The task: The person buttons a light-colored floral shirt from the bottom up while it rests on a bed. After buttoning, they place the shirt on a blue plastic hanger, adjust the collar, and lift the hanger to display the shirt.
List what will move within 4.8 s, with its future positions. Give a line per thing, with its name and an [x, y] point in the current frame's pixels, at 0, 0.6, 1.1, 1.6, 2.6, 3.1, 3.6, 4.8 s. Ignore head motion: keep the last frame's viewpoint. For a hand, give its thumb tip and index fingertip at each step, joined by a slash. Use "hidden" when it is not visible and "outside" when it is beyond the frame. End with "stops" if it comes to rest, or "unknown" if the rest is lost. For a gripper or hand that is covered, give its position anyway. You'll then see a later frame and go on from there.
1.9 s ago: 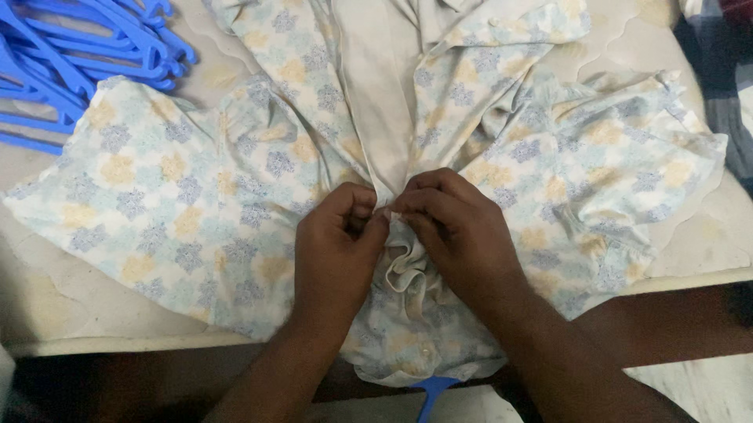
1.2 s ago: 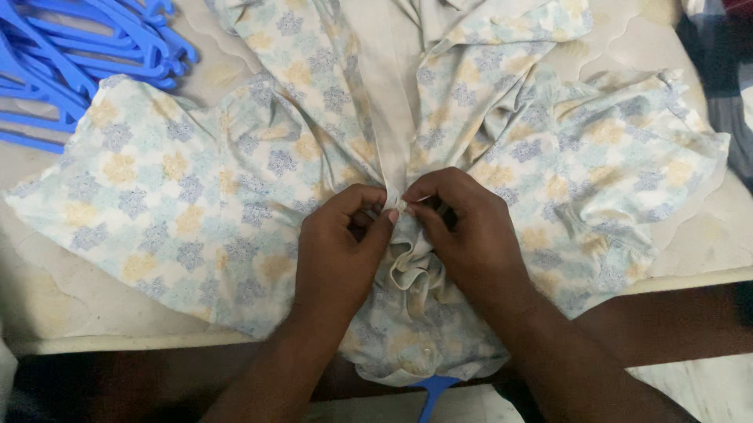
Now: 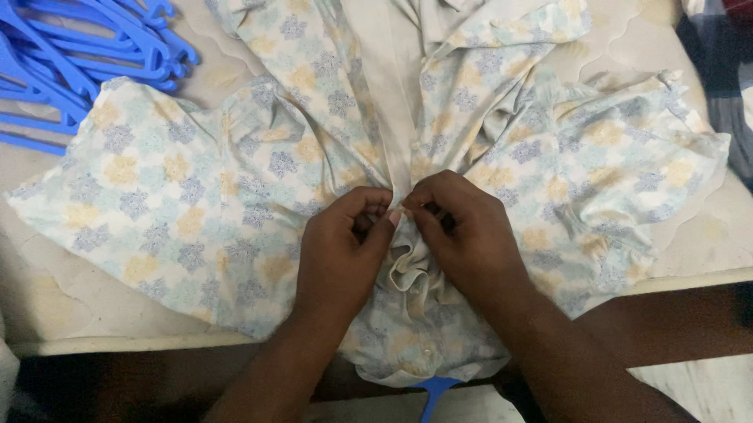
left hand: [397, 215]/[396, 202] [403, 216]/[398, 205] [402, 214]/[399, 207] [403, 211]/[397, 210] [401, 214]/[400, 211] [404, 216]/[396, 212] [401, 220]/[393, 221] [392, 206]/[397, 206]
right hand: [413, 214]/[413, 204] [404, 215]/[399, 174] [399, 216]/[406, 196] [403, 216]/[407, 205] [403, 215]/[411, 207] [407, 213]/[414, 202] [411, 216]/[415, 204] [409, 212]/[411, 197]

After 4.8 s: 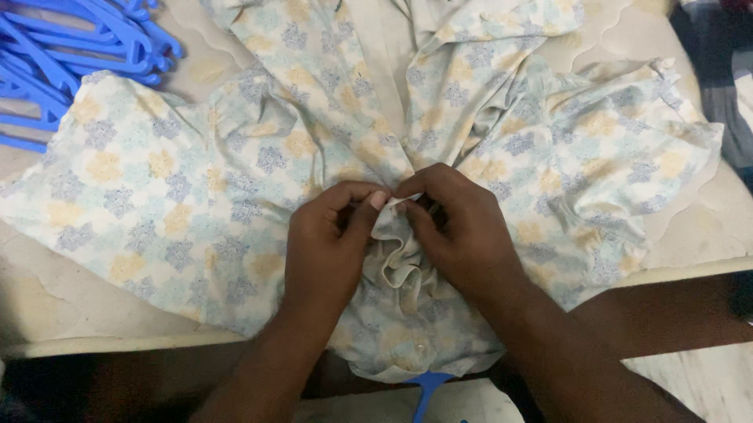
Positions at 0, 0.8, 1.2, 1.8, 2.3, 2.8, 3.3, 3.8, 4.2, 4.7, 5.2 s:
left hand: [383, 199]/[388, 199] [391, 210]/[392, 199] [385, 217]/[377, 217] [403, 246]/[384, 251] [412, 223]/[390, 200] [398, 227]/[411, 196] [380, 219]/[370, 191] [382, 214]/[383, 181] [390, 208]/[361, 174] [378, 192]/[376, 197] [393, 220]/[380, 195]
right hand: [400, 205]/[402, 190] [407, 206]/[399, 192] [394, 214]/[397, 193] [409, 212]/[429, 213] [414, 215]/[413, 182] [422, 204]/[410, 172] [422, 196]/[425, 178] [422, 195]/[426, 178] [414, 198]/[411, 164] [414, 192]/[416, 179] [418, 189]/[417, 178]

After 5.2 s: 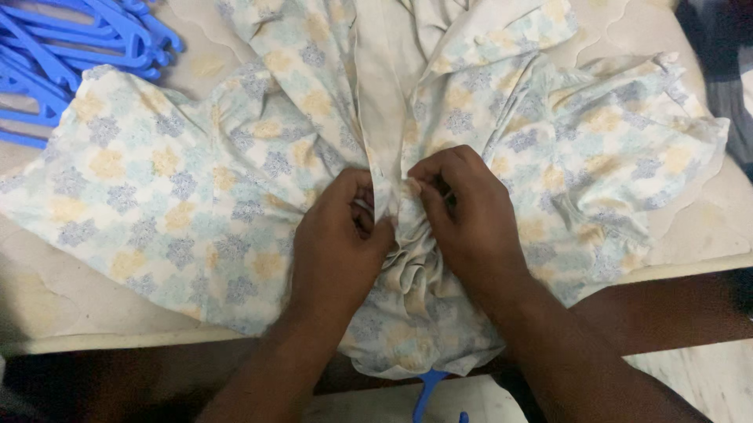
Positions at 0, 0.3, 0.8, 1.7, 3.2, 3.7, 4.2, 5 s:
left hand: [393, 218]/[381, 193] [394, 235]/[402, 198] [383, 190]/[374, 200] [395, 195]/[390, 189] [383, 197]/[378, 193] [385, 199]/[384, 190] [387, 199]/[386, 195] [384, 198]/[387, 197]
right hand: [419, 188]/[418, 176] [418, 191]/[416, 177] [421, 180]/[424, 165] [424, 190]/[410, 168] [402, 203]/[397, 191] [408, 201]/[404, 184] [397, 205]/[401, 194] [405, 199]/[393, 184]

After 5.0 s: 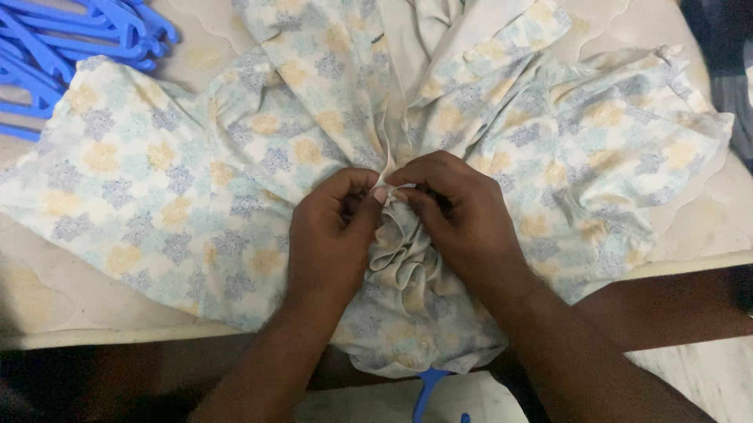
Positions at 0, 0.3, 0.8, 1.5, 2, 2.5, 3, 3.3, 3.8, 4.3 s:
right hand: [406, 193]/[394, 177] [400, 197]/[405, 185] [395, 199]/[400, 183] [398, 194]/[396, 183] [394, 203]/[401, 194] [393, 199]/[400, 193] [395, 196]/[407, 174] [397, 204]/[396, 148] [391, 198]/[394, 175] [396, 197]/[397, 176]

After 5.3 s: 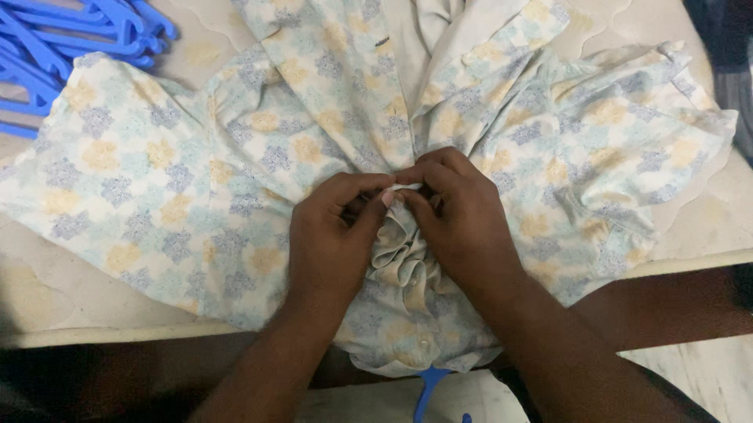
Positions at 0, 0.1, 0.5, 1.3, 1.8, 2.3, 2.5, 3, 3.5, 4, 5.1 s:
left hand: [390, 197]/[392, 182] [390, 196]/[390, 181] [386, 189]/[391, 185] [382, 190]/[385, 187] [383, 190]/[390, 183] [386, 190]/[389, 185] [385, 191]/[391, 184] [394, 194]/[395, 180] [384, 183]/[389, 186] [387, 188]/[390, 186] [391, 202]/[395, 177]
right hand: [399, 195]/[400, 179] [398, 193]/[401, 179] [395, 196]/[401, 178] [395, 196]/[415, 158] [400, 193]/[406, 182] [398, 194]/[405, 181] [395, 194]/[403, 182] [394, 195]/[396, 167] [396, 197]/[398, 180] [395, 200]/[402, 186] [404, 195]/[408, 184]

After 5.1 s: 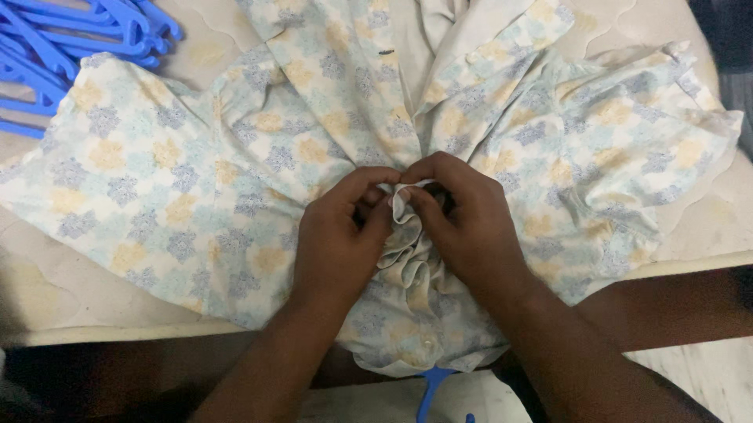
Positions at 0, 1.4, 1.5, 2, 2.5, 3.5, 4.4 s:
left hand: [393, 200]/[397, 176] [417, 246]/[399, 234] [421, 230]/[397, 231] [398, 194]/[384, 177] [367, 180]/[373, 194] [333, 144]/[349, 169] [284, 133]/[285, 148]
right hand: [407, 194]/[410, 183] [399, 191]/[414, 196] [400, 191]/[414, 195] [397, 209]/[413, 200] [392, 200]/[396, 165] [443, 164]/[464, 144] [462, 146]/[461, 131]

